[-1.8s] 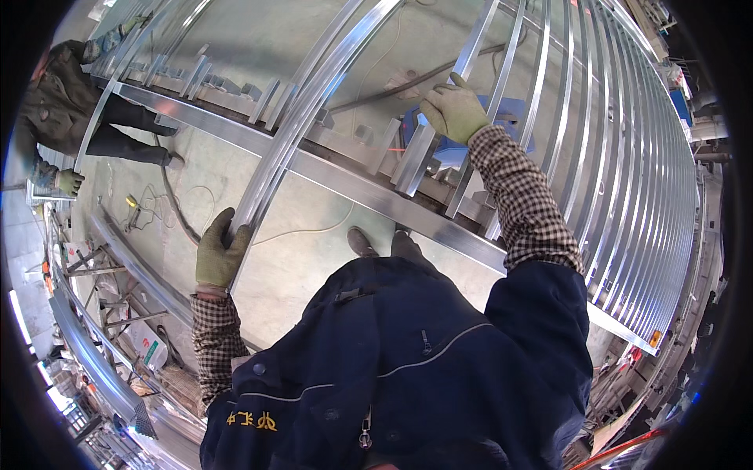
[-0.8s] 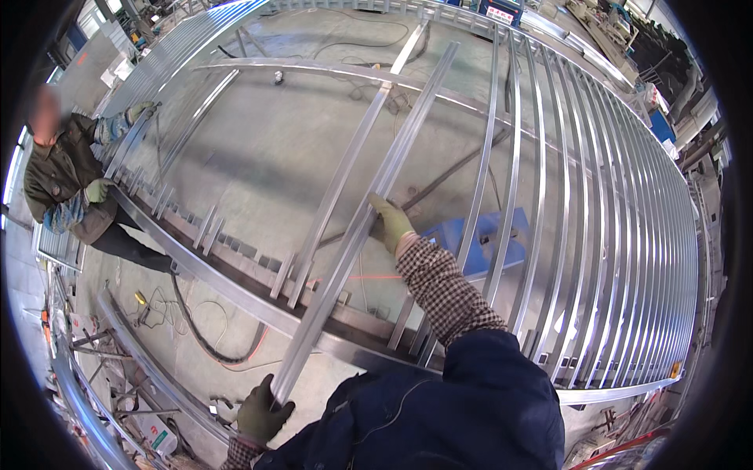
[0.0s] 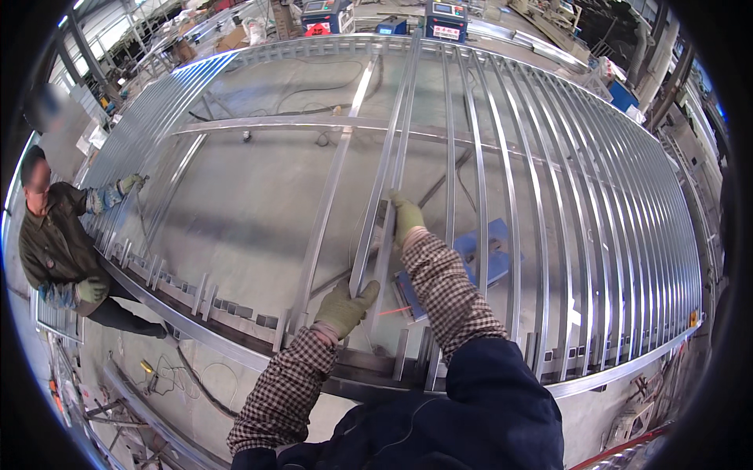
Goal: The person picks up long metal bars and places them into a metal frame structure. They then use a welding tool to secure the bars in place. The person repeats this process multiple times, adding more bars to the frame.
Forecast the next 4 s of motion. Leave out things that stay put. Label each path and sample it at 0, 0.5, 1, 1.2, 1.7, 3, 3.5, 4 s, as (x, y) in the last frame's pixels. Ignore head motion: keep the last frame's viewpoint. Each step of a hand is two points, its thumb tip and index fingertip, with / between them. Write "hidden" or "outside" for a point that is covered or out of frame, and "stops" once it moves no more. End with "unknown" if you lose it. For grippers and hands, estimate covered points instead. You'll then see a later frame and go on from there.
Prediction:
long silver metal bar: (400, 159) (431, 178) (414, 214) (428, 212) (421, 222) (416, 226) (375, 216) hidden
long silver metal bar: (386, 156) (375, 184) (364, 236) (372, 238) (373, 247) (373, 247) hidden hidden
left hand: (373, 293)/(351, 290) (357, 344)/(350, 334) (355, 329)/(341, 325) (365, 333)/(349, 328) (327, 328)/(319, 315) (355, 393)/(350, 400) (360, 388)/(355, 400) (367, 384)/(362, 383)
right hand: (391, 193)/(386, 197) (427, 243)/(426, 236) (408, 232)/(412, 224) (422, 235)/(424, 228) (415, 240)/(417, 235) (406, 271)/(414, 253) (367, 279)/(375, 273) (378, 267)/(384, 253)

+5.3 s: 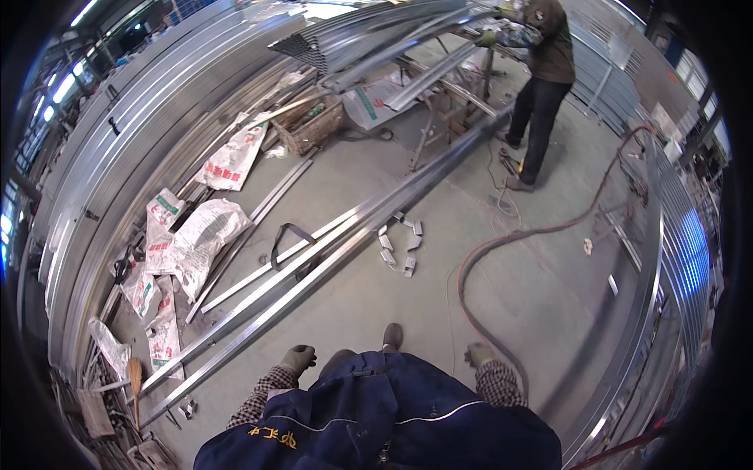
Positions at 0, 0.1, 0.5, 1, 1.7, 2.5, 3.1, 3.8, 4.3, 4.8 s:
long silver metal bar: hidden hidden hidden hidden hidden hidden (379, 64) (379, 64) (383, 70) (405, 78)
long silver metal bar: hidden hidden hidden hidden hidden hidden (376, 60) (376, 60) (379, 66) (400, 75)
left hand: (313, 351)/(314, 353) (309, 344)/(311, 346) (302, 313)/(303, 319) (312, 243)/(311, 248) (273, 297)/(271, 301) (274, 286)/(275, 293) (280, 260)/(280, 266) (305, 115)/(303, 124) (334, 100)/(325, 97) (368, 109)/(361, 111)
right hand: (468, 347)/(466, 351) (464, 309)/(464, 313) (421, 290)/(422, 290) (401, 372)/(399, 378) (436, 321)/(436, 323) (409, 330)/(409, 333) (411, 266)/(411, 273) (414, 298)/(414, 301) (408, 276)/(406, 287) (411, 113)/(410, 120)

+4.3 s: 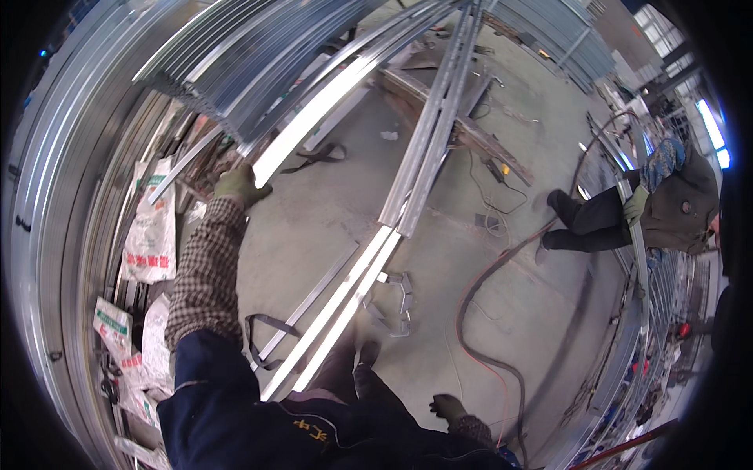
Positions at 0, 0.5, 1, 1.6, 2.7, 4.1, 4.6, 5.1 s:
long silver metal bar: (447, 117) (447, 121) (442, 125) (442, 133) (454, 150) (424, 235) stops
long silver metal bar: (431, 114) (431, 114) (429, 121) (431, 129) (432, 148) (414, 166) (395, 196) (384, 216)
long silver metal bar: (341, 88) (383, 101) (397, 121) (412, 125) (414, 143) (391, 149) (371, 179) (360, 199)
long silver metal bar: (334, 82) (375, 96) (387, 116) (403, 122) (405, 141) (383, 145) (363, 176) (352, 196)
left hand: (274, 190)/(252, 175) (343, 209)/(325, 195) (373, 224)/(353, 207) (376, 224)/(369, 209) (399, 239)/(379, 212) (409, 232)/(371, 201) (396, 248)/(377, 214) (386, 262)/(368, 227)
right hand: (434, 395)/(431, 398) (419, 204)/(412, 203) (394, 226)/(407, 225) (396, 236)/(393, 230) (410, 259)/(415, 256) (394, 252)/(386, 253) (370, 307)/(373, 286) (372, 298)/(363, 293)

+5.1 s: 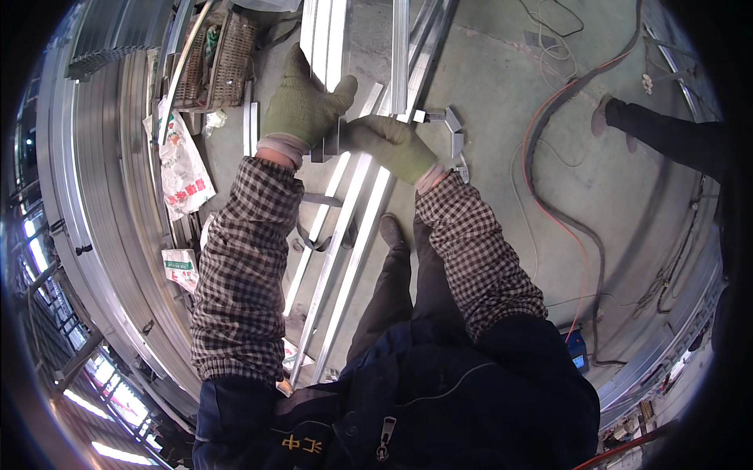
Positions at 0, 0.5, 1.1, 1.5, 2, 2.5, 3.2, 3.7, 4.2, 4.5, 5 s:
long silver metal bar: (400, 23) (400, 23) (400, 23) (400, 23) outside outside (322, 225) (422, 349) (505, 431) (556, 447) (614, 423)
long silver metal bar: (338, 23) (337, 27) (339, 27) (339, 24) outside outside (349, 147) (416, 248) (513, 351) (568, 375) (623, 365)
long silver metal bar: (324, 23) (322, 27) (322, 27) (322, 23) outside outside (326, 159) (415, 308) (512, 403) (567, 418) (621, 416)
long silver metal bar: (309, 23) (308, 27) (308, 27) (309, 23) outside outside (313, 158) (412, 301) (514, 396) (572, 410) (625, 409)
left hand: (351, 81)/(311, 44) (353, 78)/(311, 43) (354, 79)/(312, 45) (354, 80)/(309, 45) (371, 70)/(296, 42) (343, 175)/(287, 141) (351, 353)/(325, 339) (351, 349)/(333, 331) (356, 345)/(344, 327) (397, 350)/(389, 333) (482, 354)/(486, 340)
right hand: (348, 139)/(344, 135) (339, 159)/(345, 144) (348, 175)/(355, 177) (386, 132)/(391, 118) (335, 131)/(341, 127) (337, 214)/(330, 200) (368, 120)/(307, 146) (404, 289)/(373, 277) (505, 364)/(488, 351) (567, 387)/(571, 379) (607, 377)/(612, 365)

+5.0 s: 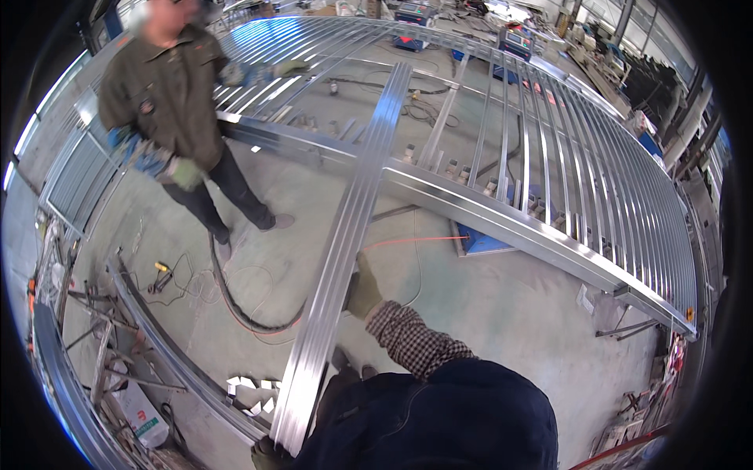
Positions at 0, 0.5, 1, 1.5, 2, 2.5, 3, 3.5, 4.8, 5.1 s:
long silver metal bar: (356, 229) (375, 140) (409, 105) (405, 113) (425, 118) (458, 92) (470, 109) (467, 127) (454, 101) (454, 101)
long silver metal bar: (349, 227) (367, 139) (400, 106) (395, 117) (414, 125) (448, 98) (447, 99) (435, 116) (439, 128) (450, 102)
long silver metal bar: (342, 224) (375, 108) (418, 73) (431, 57) (431, 57) (431, 57) (431, 57) (431, 57) (401, 78) (402, 65)
long silver metal bar: (335, 222) (368, 110) (409, 74) (421, 59) (421, 59) (421, 59) (421, 59) (421, 59) (382, 92) (388, 83)
left hand: (282, 436)/(264, 432) (277, 293)/(255, 262) (332, 209)/(316, 175) (338, 223)/(328, 198) (380, 221)/(358, 216) (436, 147)/(421, 142) (424, 167)/(413, 171) (429, 150)/(420, 154) (333, 175)/(314, 160) (341, 185)/(316, 169)
right hand: (356, 255)/(332, 261) (372, 224)/(360, 228) (414, 133)/(405, 138) (386, 121)/(385, 126) (413, 122)/(409, 127) (445, 102)/(442, 110) (460, 126)/(468, 127) (460, 123)/(470, 122) (429, 130)/(435, 130) (411, 120)/(417, 121)

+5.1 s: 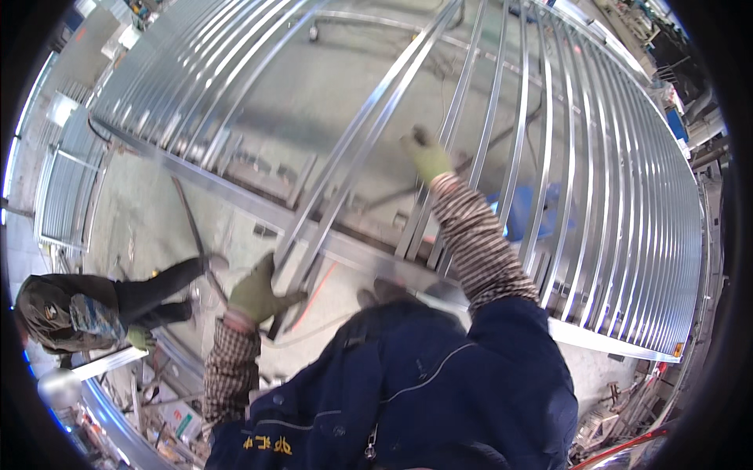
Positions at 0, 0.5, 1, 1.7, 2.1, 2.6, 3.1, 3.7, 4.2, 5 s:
long silver metal bar: (372, 135) (392, 69) (418, 28) (430, 60) (426, 66) (425, 64) (418, 49) (424, 86) (421, 92) (424, 83)
long silver metal bar: (353, 127) (382, 91) (407, 48) (394, 51) (383, 64) (376, 64) (374, 76) (374, 76) (348, 130) (379, 101)
left hand: (302, 295)/(270, 253) (308, 302)/(291, 267) (356, 194)/(335, 165) (343, 175)/(334, 174) (337, 180)/(328, 167) (337, 172)/(322, 147) (392, 215)/(377, 186) (360, 206)/(356, 186) (305, 202)/(299, 186) (328, 211)/(322, 199)
right hand: (404, 137)/(415, 128) (377, 107)/(370, 116) (390, 79)/(386, 86) (418, 95)/(415, 102) (422, 95)/(417, 101) (421, 94)/(418, 102) (422, 94)/(417, 100) (427, 91)/(421, 100) (423, 92)/(416, 103) (419, 92)/(419, 102)

